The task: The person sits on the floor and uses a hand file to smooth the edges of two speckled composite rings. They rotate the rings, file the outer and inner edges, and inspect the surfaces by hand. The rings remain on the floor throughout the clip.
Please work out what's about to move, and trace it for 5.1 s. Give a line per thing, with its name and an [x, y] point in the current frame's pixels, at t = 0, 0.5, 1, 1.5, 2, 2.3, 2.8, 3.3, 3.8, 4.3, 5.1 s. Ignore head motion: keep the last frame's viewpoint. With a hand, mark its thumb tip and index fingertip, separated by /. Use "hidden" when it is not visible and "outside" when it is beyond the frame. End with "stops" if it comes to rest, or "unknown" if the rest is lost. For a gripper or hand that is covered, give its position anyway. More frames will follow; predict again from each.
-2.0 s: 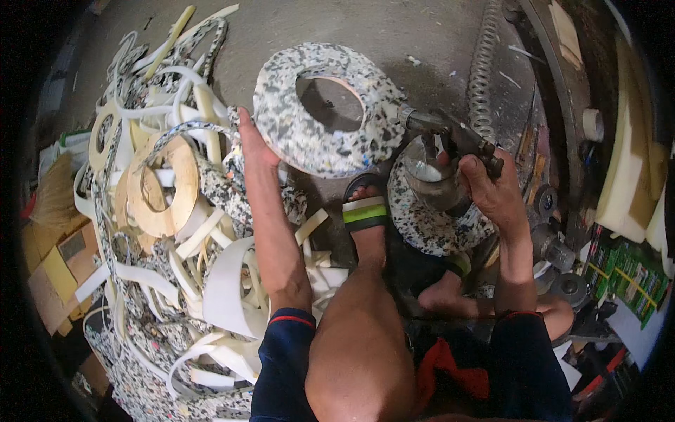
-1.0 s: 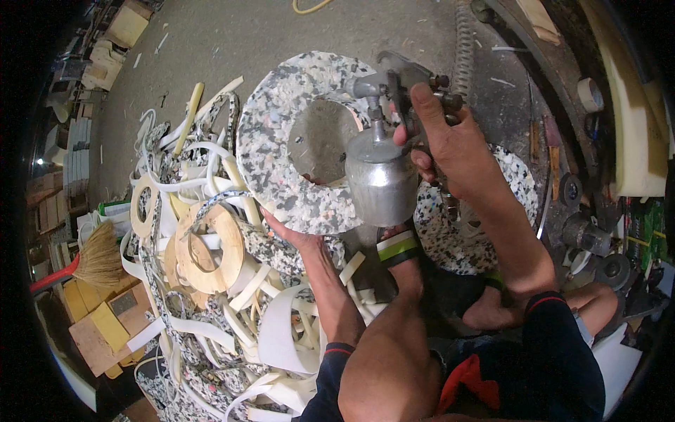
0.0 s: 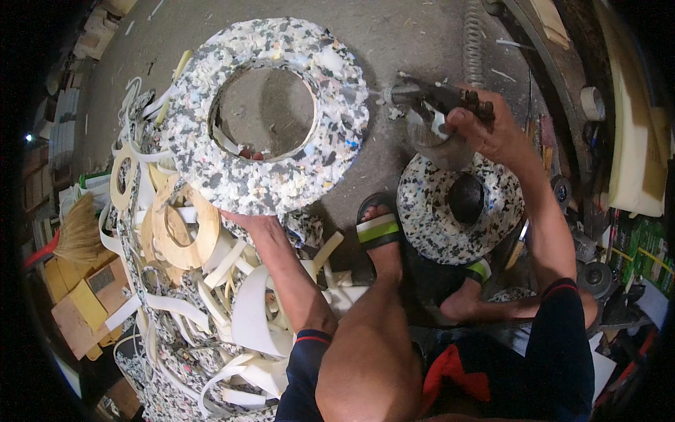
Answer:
speckled foam ring with plywood backing: [267, 116] [276, 120] [268, 113] [271, 113] [298, 137] [303, 147] [282, 118] [277, 117] [270, 111] [260, 114] [330, 126]
metal spray gun with canister: [438, 118] [433, 66] [449, 145] [440, 118] [441, 193] [433, 205] [421, 211] [444, 123] [440, 180] [434, 171] [538, 98]
left hand: [209, 190]/[223, 156] [214, 191]/[229, 158] [210, 190]/[223, 150] [213, 182]/[222, 148] [239, 181]/[258, 156] [225, 153]/[247, 140] [205, 167]/[219, 134] [199, 176]/[209, 144] [206, 183]/[212, 145] [212, 185]/[214, 145] [275, 166]/[287, 152]
right hand: [446, 111]/[444, 109] [440, 60]/[450, 64] [462, 151]/[454, 127] [451, 111]/[451, 120] [456, 184]/[453, 189] [447, 200]/[444, 196] [437, 207]/[432, 193] [445, 116]/[451, 111] [454, 175]/[449, 170] [450, 161]/[446, 166] [557, 94]/[556, 91]

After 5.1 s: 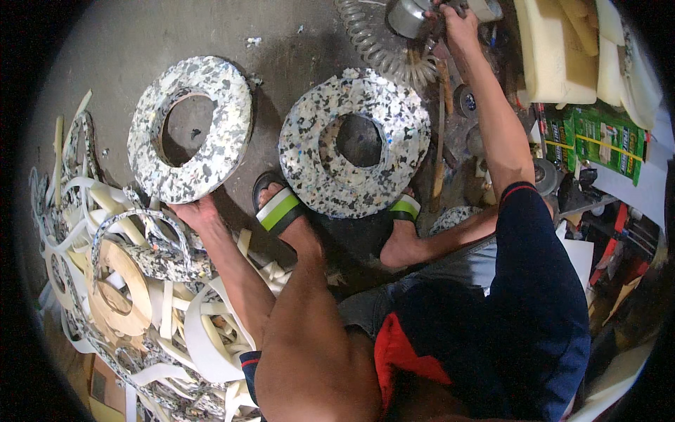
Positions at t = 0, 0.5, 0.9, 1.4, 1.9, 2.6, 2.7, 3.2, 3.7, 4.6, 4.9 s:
speckled foam ring: [354, 143] [354, 143] [353, 146] [349, 155] [320, 132] [187, 125] [178, 132] [166, 140] [57, 277] [271, 5] [298, 50]
metal spray gun with canister: [420, 16] hidden hidden hidden [408, 2] stops
left hand: [161, 194]/[168, 173] [197, 214]/[215, 206] [286, 176]/[283, 175] [277, 171]/[277, 164] [226, 160]/[224, 149] [138, 199]/[139, 177] [130, 202]/[131, 180] [123, 204]/[117, 183] unknown
right hand: [442, 6]/[441, 3] [423, 1]/outside [403, 93]/[415, 82] [400, 106]/[405, 105] [392, 76]/[392, 83] [276, 31]/[274, 35] [267, 28]/[262, 36] [257, 36]/[252, 39] unknown

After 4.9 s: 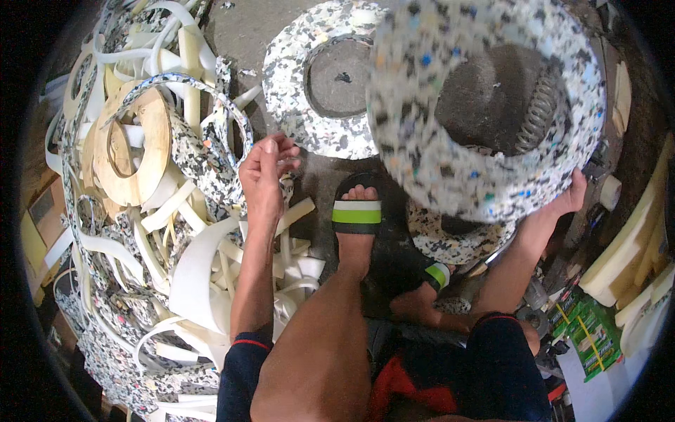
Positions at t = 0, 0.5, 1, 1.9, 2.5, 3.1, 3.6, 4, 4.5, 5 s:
speckled foam ring: [487, 103] [455, 192] [370, 98] [347, 76] [348, 78] [351, 83] [349, 78] stops
left hand: [268, 144]/[284, 140] [370, 228]/[364, 181] [278, 130]/[271, 111] [263, 95]/[260, 90] [264, 93]/[261, 87] [264, 101]/[261, 93] [265, 100]/[259, 93] [269, 100]/[265, 93] [269, 101]/[264, 93] [266, 107]/[259, 97]
right hand: [576, 174]/[563, 142] [538, 205]/[524, 178] [475, 84]/[475, 81] [428, 55]/[439, 48] [433, 57]/[447, 50] [447, 69]/[462, 59] [442, 55]/[456, 45] [439, 55]/[451, 46] [440, 55]/[445, 45] [438, 54]/[440, 42]

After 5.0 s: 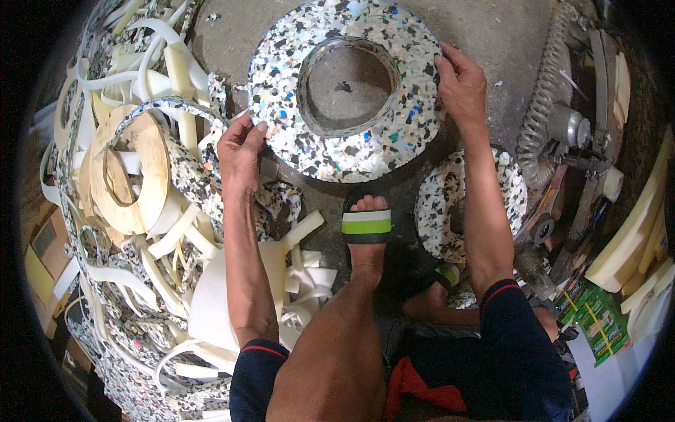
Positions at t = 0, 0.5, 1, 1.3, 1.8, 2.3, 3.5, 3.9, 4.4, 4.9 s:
speckled foam ring: [347, 88] [346, 89] [347, 89] [349, 89] [348, 87] [358, 102] [365, 112] [366, 114] [364, 114] [391, 82]
left hand: [264, 124]/[256, 113] [264, 125]/[261, 114] [265, 124]/[263, 112] [266, 124]/[263, 112] [267, 98]/[273, 104] [291, 137]/[292, 147] [328, 176]/[331, 149] [333, 170]/[336, 142] [358, 184]/[382, 136] [399, 147]/[396, 60]
right hand: [440, 58]/[440, 44] [436, 58]/[439, 44] [437, 57]/[439, 43] [437, 57]/[440, 42] [434, 77]/[448, 72] [370, 204]/[373, 172] [379, 197]/[373, 181] [401, 184]/[403, 157] [437, 128]/[442, 139] [500, 75]/[476, 80]

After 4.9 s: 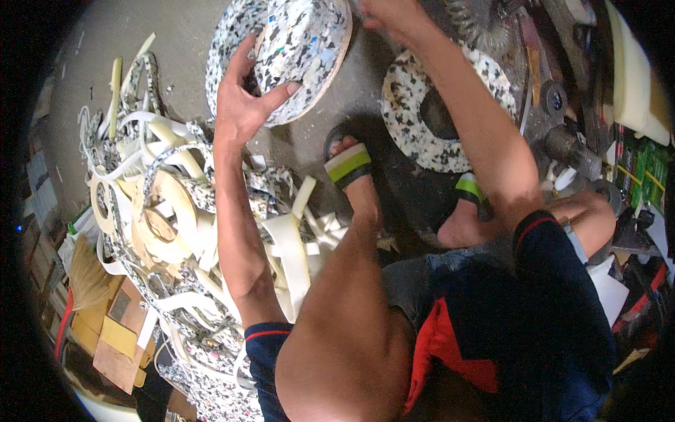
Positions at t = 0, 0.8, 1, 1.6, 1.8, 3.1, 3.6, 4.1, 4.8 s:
speckled foam ring with plywood backing: [314, 55] [301, 45] [299, 47] [293, 41] [272, 65] [262, 73] [260, 79] [263, 80] [261, 85]
speckled foam ring: [258, 55] [248, 50] [247, 51] [240, 48] [227, 80] [220, 83] [219, 90] [218, 92] [215, 95]
left hand: [294, 87]/[258, 39] [274, 63]/[246, 31] [267, 55]/[244, 28] [300, 99]/[243, 61] [260, 106]/[211, 85] [218, 67]/[199, 88] [205, 73]/[209, 103] [199, 77]/[211, 108] [214, 80]/[216, 113]
right hand: outside/[344, 1] [328, 1]/[314, 21] outside/[309, 17] [322, 27]/[312, 49] [302, 85]/[309, 86] [273, 71]/[295, 70] [262, 57]/[288, 73] [259, 56]/[287, 67] [254, 68]/[284, 75]

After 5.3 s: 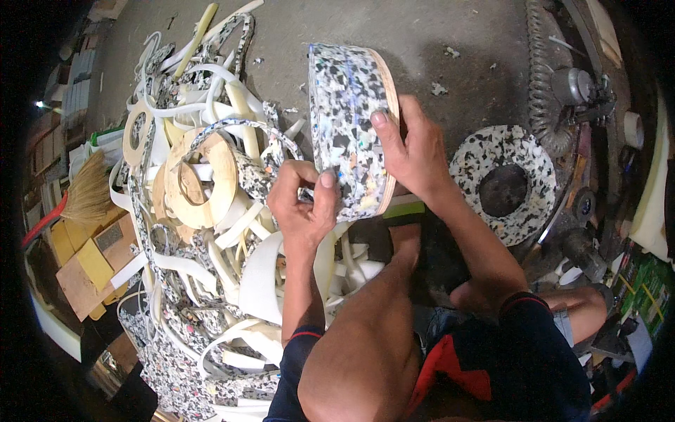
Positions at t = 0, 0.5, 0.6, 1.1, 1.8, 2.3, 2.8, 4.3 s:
speckled foam ring with plywood backing: [371, 129] [363, 137] [362, 136] [362, 138] [351, 105] [352, 112] [347, 120] [368, 142]
speckled foam ring: [333, 131] [324, 137] [320, 137] [322, 139] [311, 113] [315, 122] [308, 127] [329, 151]
left hand: [322, 163]/[311, 179] [321, 123]/[306, 148] [318, 127]/[304, 153] [326, 138]/[308, 159] [310, 155]/[305, 162] [295, 112]/[296, 137] [309, 128]/[302, 150] [319, 128]/[326, 156]
right hand: [373, 117]/[392, 113] [359, 116]/[384, 115] [359, 114]/[383, 113] [354, 125]/[377, 109] [377, 163]/[384, 108] [357, 107]/[375, 72] [355, 119]/[370, 80] [375, 126]/[384, 89]

